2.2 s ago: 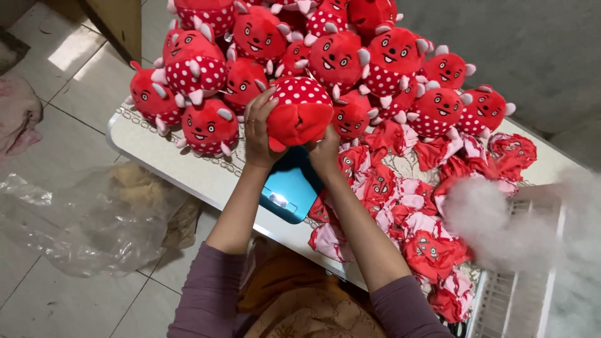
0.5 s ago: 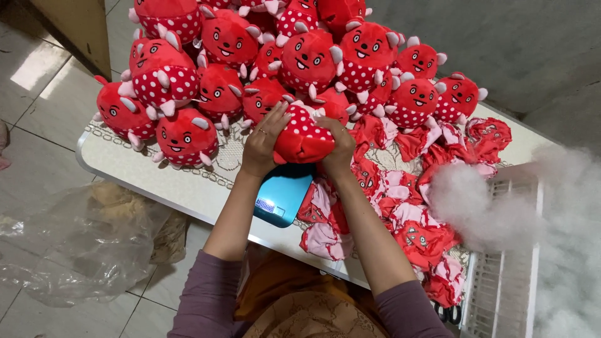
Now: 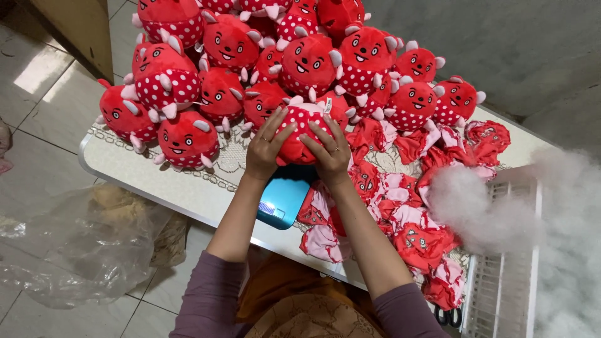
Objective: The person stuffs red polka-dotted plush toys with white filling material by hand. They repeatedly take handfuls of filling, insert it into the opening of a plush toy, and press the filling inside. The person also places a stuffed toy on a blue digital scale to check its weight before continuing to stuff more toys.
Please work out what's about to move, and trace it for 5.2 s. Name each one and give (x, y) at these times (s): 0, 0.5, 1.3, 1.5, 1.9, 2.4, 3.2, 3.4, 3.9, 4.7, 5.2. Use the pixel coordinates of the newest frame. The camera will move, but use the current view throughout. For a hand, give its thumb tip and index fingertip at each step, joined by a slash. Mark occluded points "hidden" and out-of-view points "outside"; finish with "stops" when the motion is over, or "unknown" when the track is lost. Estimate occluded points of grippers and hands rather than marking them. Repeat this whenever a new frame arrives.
red polka-dot plush toy: (301, 133) (302, 133) (301, 139) (297, 150) (286, 159) (289, 159) (290, 158) (290, 158) (290, 158) (290, 158) (295, 157)
left hand: (293, 137)/(297, 122) (302, 148)/(306, 130) (299, 144)/(303, 116) (296, 127)/(290, 119) (287, 135)/(283, 129) (291, 134)/(290, 126) (261, 113)/(269, 105) (263, 114)/(271, 107) (269, 118)/(276, 111) (286, 138)/(283, 125) (290, 127)/(288, 124)
right hand: (304, 140)/(301, 134) (300, 152)/(305, 131) (315, 142)/(310, 119) (314, 129)/(309, 117) (300, 139)/(299, 131) (301, 144)/(305, 131) (341, 133)/(334, 112) (338, 134)/(331, 113) (331, 138)/(323, 120) (301, 149)/(309, 129) (318, 137)/(313, 128)

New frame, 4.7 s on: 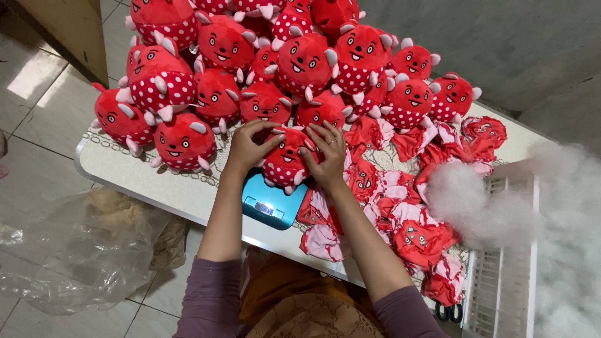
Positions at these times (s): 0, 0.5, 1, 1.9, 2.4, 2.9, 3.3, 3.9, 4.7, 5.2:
red polka-dot plush toy: (287, 158) (292, 157) (385, 154) (402, 167) (408, 173) (404, 170) (397, 166) (395, 165) (398, 166) (407, 169)
small tuft of white filling: hidden hidden hidden hidden hidden (435, 175) (429, 182) (428, 182) (427, 182) (429, 163)
left hand: (283, 138)/(280, 125) (287, 127)/(285, 124) (379, 130)/(378, 123) (383, 168)/(405, 155) (406, 192)/(417, 154) (399, 180)/(407, 160) (421, 177)/(429, 171) (425, 178)/(431, 170) (421, 175)/(426, 174) (411, 166)/(417, 151)
right hand: (299, 149)/(306, 128) (315, 137)/(310, 127) (417, 139)/(406, 136) (399, 184)/(407, 163) (429, 171)/(451, 156) (432, 188)/(447, 168) (428, 186)/(438, 172) (426, 186)/(432, 159) (430, 189)/(440, 181) (433, 169)/(451, 151)

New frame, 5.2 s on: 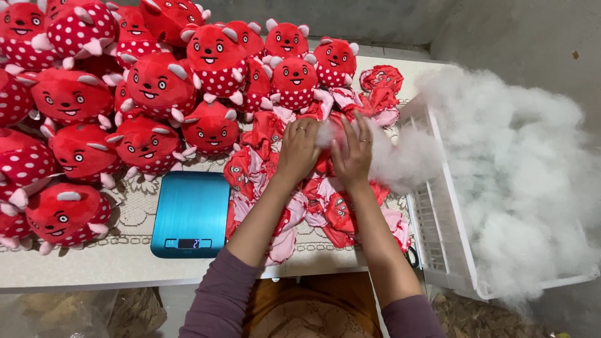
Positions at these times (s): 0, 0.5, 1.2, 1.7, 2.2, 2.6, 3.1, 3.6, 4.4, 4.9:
red polka-dot plush toy: (314, 147) (308, 151) (305, 148) (309, 141) (304, 141) (307, 140) (307, 142) (307, 138) (305, 139) (300, 142)
small tuft of white filling: (328, 134) (319, 143) (314, 151) hidden hidden hidden hidden hidden hidden hidden
left hand: (320, 142)/(319, 125) (307, 158)/(314, 135) (308, 153)/(312, 132) (304, 140)/(304, 122) (302, 140)/(304, 124) (308, 147)/(308, 131) (305, 145)/(306, 127) (308, 146)/(306, 127) (307, 144)/(309, 119) (302, 170)/(299, 128)
right hand: (334, 138)/(341, 116) (319, 149)/(318, 141) (316, 149)/(319, 138) (307, 167)/(304, 144) (307, 144)/(307, 135) (311, 135)/(311, 127) (313, 144)/(311, 132) (315, 146)/(311, 125) (314, 144)/(314, 125) (314, 144)/(307, 118)

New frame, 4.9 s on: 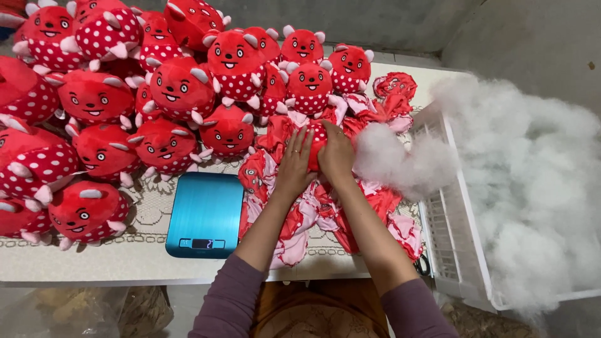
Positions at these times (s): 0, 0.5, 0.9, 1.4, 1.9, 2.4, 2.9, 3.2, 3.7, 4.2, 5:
left hand: (315, 173)/(314, 131) (294, 162)/(303, 139) (299, 155)/(303, 138) (305, 161)/(303, 136) (310, 159)/(312, 144) (310, 162)/(311, 141) (312, 164)/(309, 141) (317, 163)/(313, 139) (308, 160)/(310, 143) (301, 156)/(306, 145) (312, 156)/(299, 138)
right hand: (328, 147)/(321, 121) (320, 154)/(319, 127) (314, 152)/(318, 140) (326, 155)/(317, 136) (324, 150)/(323, 142) (315, 153)/(329, 132) (321, 152)/(325, 132) (323, 153)/(322, 143) (313, 154)/(324, 135) (311, 156)/(326, 134) (319, 154)/(328, 151)

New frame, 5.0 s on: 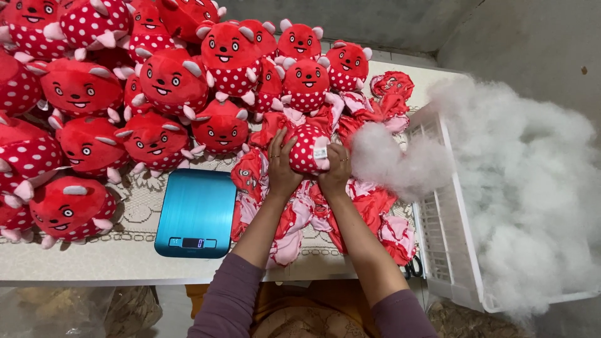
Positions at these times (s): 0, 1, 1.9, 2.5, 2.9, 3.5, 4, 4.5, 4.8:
red polka-dot plush toy: (308, 150) (310, 149) (310, 142) (314, 145) (312, 148) (308, 150) (192, 181) (169, 188) (171, 188)
left hand: (308, 156)/(296, 137) (298, 154)/(304, 146) (302, 155)/(302, 153) (311, 156)/(304, 136) (314, 159)/(288, 127) (316, 157)/(315, 126) (192, 156)/(191, 144) (167, 161)/(168, 149) (169, 162)/(169, 152)
right hand: (316, 154)/(325, 151) (307, 174)/(319, 145) (314, 153)/(333, 142) (314, 153)/(323, 134) (314, 155)/(316, 135) (315, 156)/(311, 124) (204, 155)/(196, 140) (174, 159)/(167, 149) (173, 160)/(168, 150)

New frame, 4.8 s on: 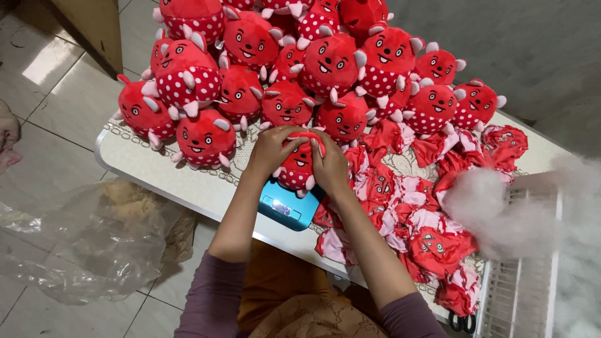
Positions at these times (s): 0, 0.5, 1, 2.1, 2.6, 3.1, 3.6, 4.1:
red polka-dot plush toy: (300, 162) (303, 165) (310, 168) (310, 168) (310, 167) (311, 166) (327, 151) (308, 89)
left hand: (306, 140)/(307, 131) (303, 135)/(305, 127) (295, 129)/(300, 128) (297, 129)/(304, 129) (305, 142)/(303, 129) (305, 142)/(305, 136) (315, 124)/(312, 119) (300, 96)/(274, 67)
right hand: (312, 140)/(308, 130) (325, 133)/(320, 127) (357, 116)/(335, 119) (353, 125)/(334, 129) (334, 148)/(332, 139) (328, 153)/(326, 145) (335, 169)/(365, 128) (318, 96)/(337, 68)

